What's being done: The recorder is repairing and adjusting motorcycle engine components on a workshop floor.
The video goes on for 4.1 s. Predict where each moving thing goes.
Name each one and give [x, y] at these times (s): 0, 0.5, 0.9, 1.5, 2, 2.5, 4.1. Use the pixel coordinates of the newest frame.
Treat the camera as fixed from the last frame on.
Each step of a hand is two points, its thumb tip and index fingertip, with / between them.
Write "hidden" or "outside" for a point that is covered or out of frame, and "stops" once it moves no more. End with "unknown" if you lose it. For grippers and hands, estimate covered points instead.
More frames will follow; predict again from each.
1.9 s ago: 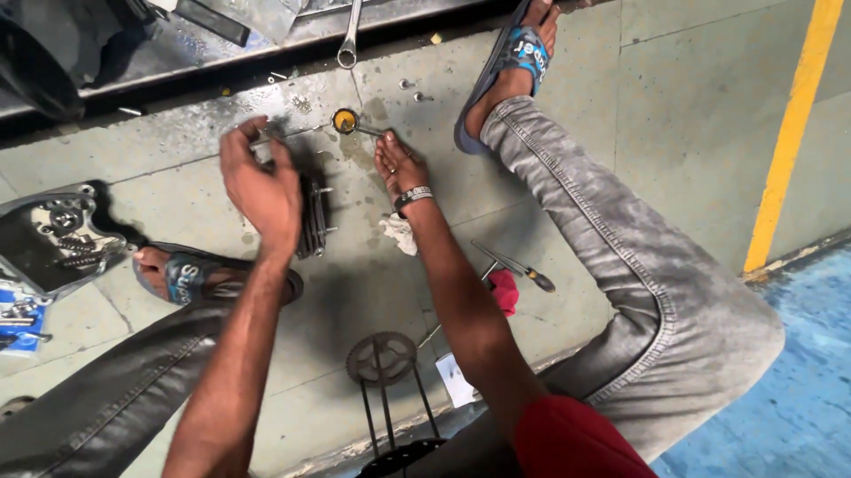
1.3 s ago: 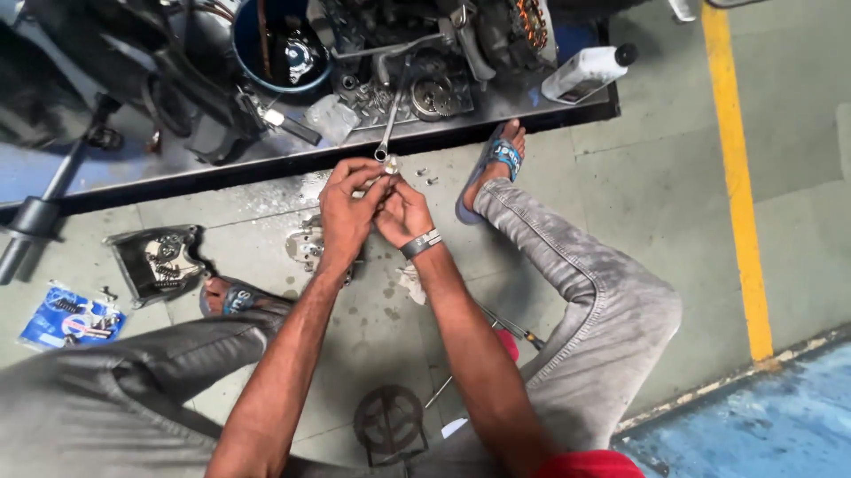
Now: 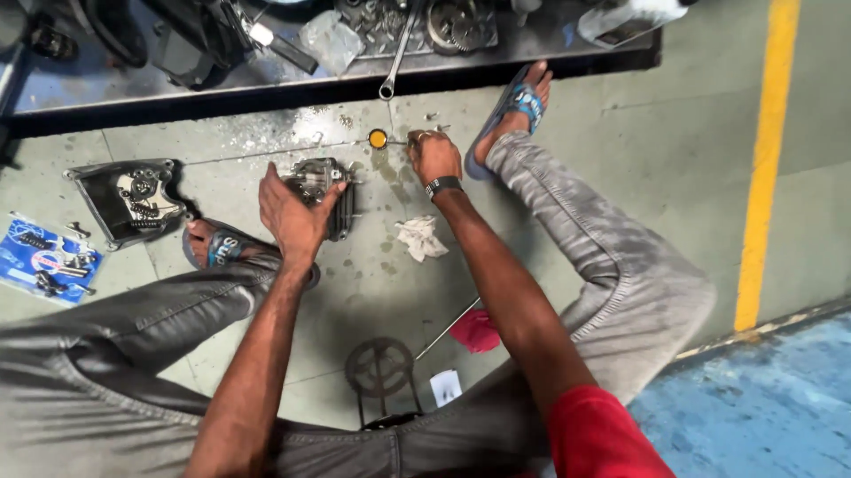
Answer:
finned metal cylinder head: [319, 195] [313, 183] [308, 182] [272, 183] [252, 187] [264, 187] [296, 169]
steel engine valve: [400, 142] [384, 130] [390, 137] [342, 185] [300, 169] [298, 169] hidden
left hand: [344, 187]/[273, 163] [359, 198]/[272, 174] [337, 204]/[263, 172] [281, 188]/[256, 169] [236, 180]/[241, 177] [248, 186]/[247, 184] [343, 179]/[277, 166]
right hand: [408, 150]/[409, 139] [393, 140]/[395, 134] [408, 152]/[405, 148] [362, 190]/[359, 183] [315, 175]/[319, 161] [304, 177]/[303, 164] [343, 195]/[345, 176]

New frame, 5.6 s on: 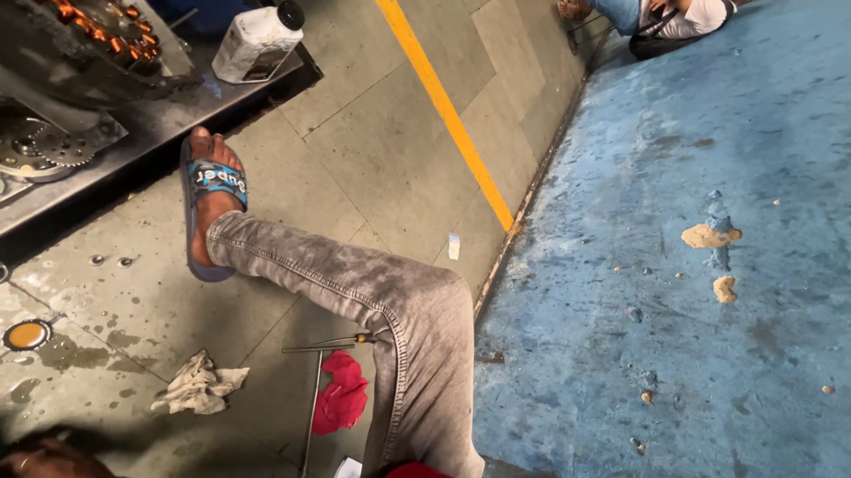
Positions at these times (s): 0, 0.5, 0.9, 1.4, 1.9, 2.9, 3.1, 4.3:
right hand: [215, 296]/[213, 274] [145, 356]/[134, 337] [80, 416]/[69, 395] [94, 407]/[70, 390] [100, 408]/[73, 390] [111, 396]/[86, 381] [107, 393]/[92, 376] [63, 398]/[57, 401]

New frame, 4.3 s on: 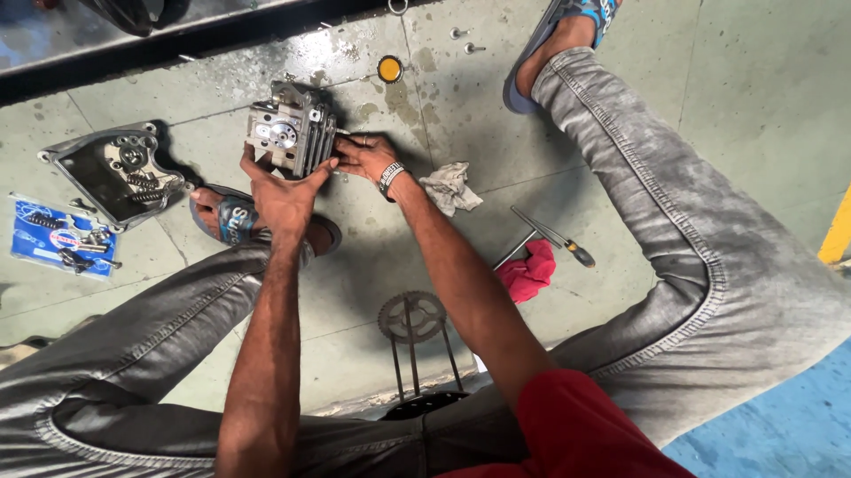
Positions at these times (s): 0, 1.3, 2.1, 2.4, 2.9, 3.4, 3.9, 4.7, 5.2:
finned metal cylinder head: [290, 131] [256, 140] [245, 140] [251, 141] [260, 142] [272, 140] [270, 142] [286, 139] [282, 137]
steel engine valve: hidden [303, 145] [278, 149] [279, 150] [280, 150] [298, 148] hidden hidden hidden
steel engine valve: [473, 48] [473, 48] [473, 48] [473, 48] [473, 48] [473, 48] [473, 48] [471, 61] [476, 89]
crumpled white rag: [451, 189] [451, 189] [451, 189] [451, 189] [451, 189] [451, 189] [443, 208] [437, 200] [437, 200]
left hand: [334, 163]/[249, 145] [227, 167]/[225, 151] [213, 162]/[220, 149] [223, 163]/[225, 150] [241, 168]/[232, 148] [273, 168]/[245, 147] [287, 174]/[243, 150] [329, 175]/[242, 149] [326, 171]/[233, 151]
right hand: [341, 143]/[334, 142] [320, 146]/[323, 132] [280, 165]/[283, 140] [277, 157]/[279, 139] [285, 147]/[300, 145] [315, 186]/[302, 146] [436, 208]/[442, 197] [459, 68]/[485, 48] [481, 82]/[477, 84]

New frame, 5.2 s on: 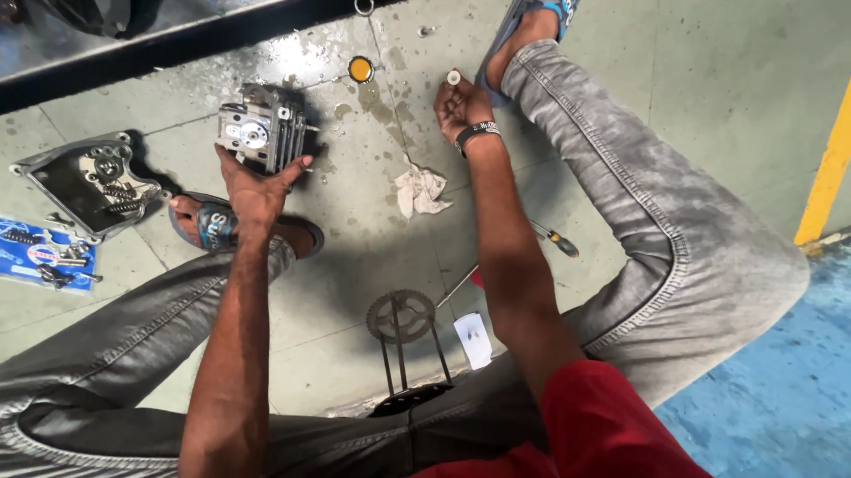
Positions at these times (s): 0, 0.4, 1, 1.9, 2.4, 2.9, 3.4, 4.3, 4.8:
steel engine valve: [453, 78] [438, 81] [442, 56] stops
steel engine valve: [425, 31] [425, 31] [425, 31] [398, 25] [366, 67] [367, 66] [359, 66] [359, 65] [366, 64]
right hand: [459, 73]/[455, 75] [447, 67]/[444, 72] [436, 53]/[450, 38] [407, 18]/[398, 29] [370, 72]/[369, 64] [384, 94]/[374, 69] [389, 97]/[368, 66] [393, 96]/[367, 65] [391, 93]/[375, 59]

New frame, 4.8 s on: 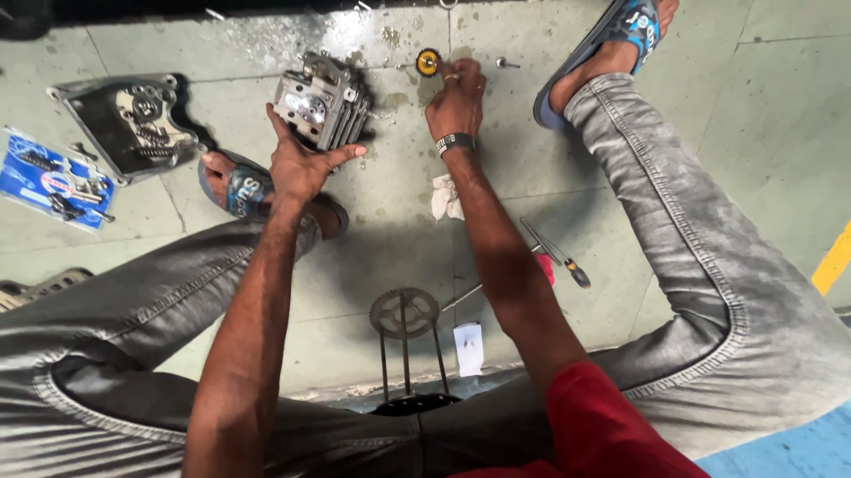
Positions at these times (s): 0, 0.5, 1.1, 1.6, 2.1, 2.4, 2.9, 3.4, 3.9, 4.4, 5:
left hand: [361, 151]/[263, 108] [360, 153]/[263, 108] [363, 154]/[265, 110] [363, 154]/[265, 110] [363, 155]/[265, 111] [361, 155]/[264, 111] [361, 156]/[264, 112] [346, 153]/[261, 108] [317, 145]/[285, 113] stops
right hand: [447, 95]/[439, 59] [451, 101]/[438, 66] [442, 100]/[436, 64] [451, 102]/[437, 67] [446, 102]/[437, 65] [451, 103]/[436, 71] [426, 82]/[431, 72] [434, 91]/[446, 74] [342, 140]/[339, 111] [366, 156]/[351, 103] [360, 155]/[346, 107]

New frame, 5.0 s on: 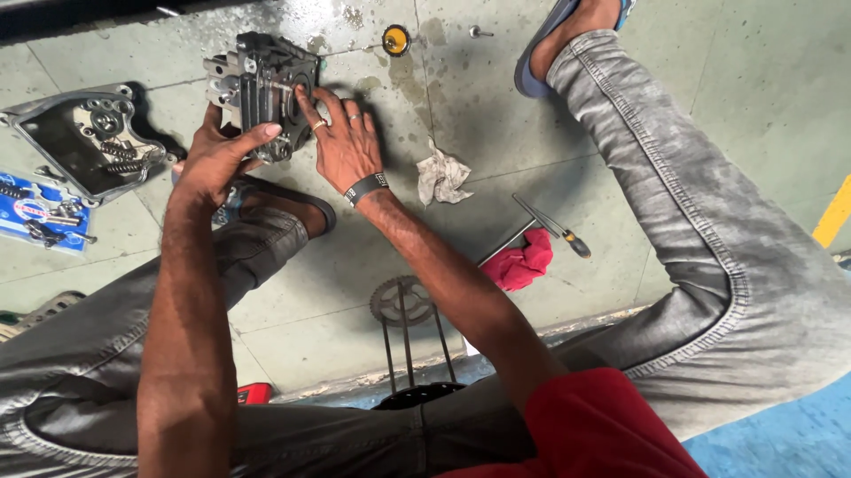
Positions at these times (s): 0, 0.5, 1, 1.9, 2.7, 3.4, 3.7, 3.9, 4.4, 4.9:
finned metal cylinder head: [262, 96] [261, 97] [259, 95] [260, 96] [262, 87] [268, 73] [277, 73] [277, 73] [262, 81] [255, 70]
steel engine valve: [392, 42] [392, 42] [392, 42] [404, 43] [391, 110] [386, 87] [380, 99] [381, 105] [379, 53] [368, 60]
left hand: [274, 132]/[236, 99] [271, 133]/[236, 100] [268, 133]/[226, 98] [269, 135]/[220, 105] [284, 112]/[203, 60] [304, 122]/[255, 76] [363, 113]/[362, 81] [372, 107]/[381, 89] [350, 91]/[329, 49] [271, 89]/[199, 22]
right hand: [325, 138]/[299, 86] [313, 141]/[292, 98] [381, 64]/[393, 40] [426, 43]/[429, 44] [402, 59]/[393, 80] [383, 59]/[379, 81] [378, 83]/[365, 84] [378, 98]/[362, 91] [394, 61]/[381, 52] [381, 79]/[370, 69]

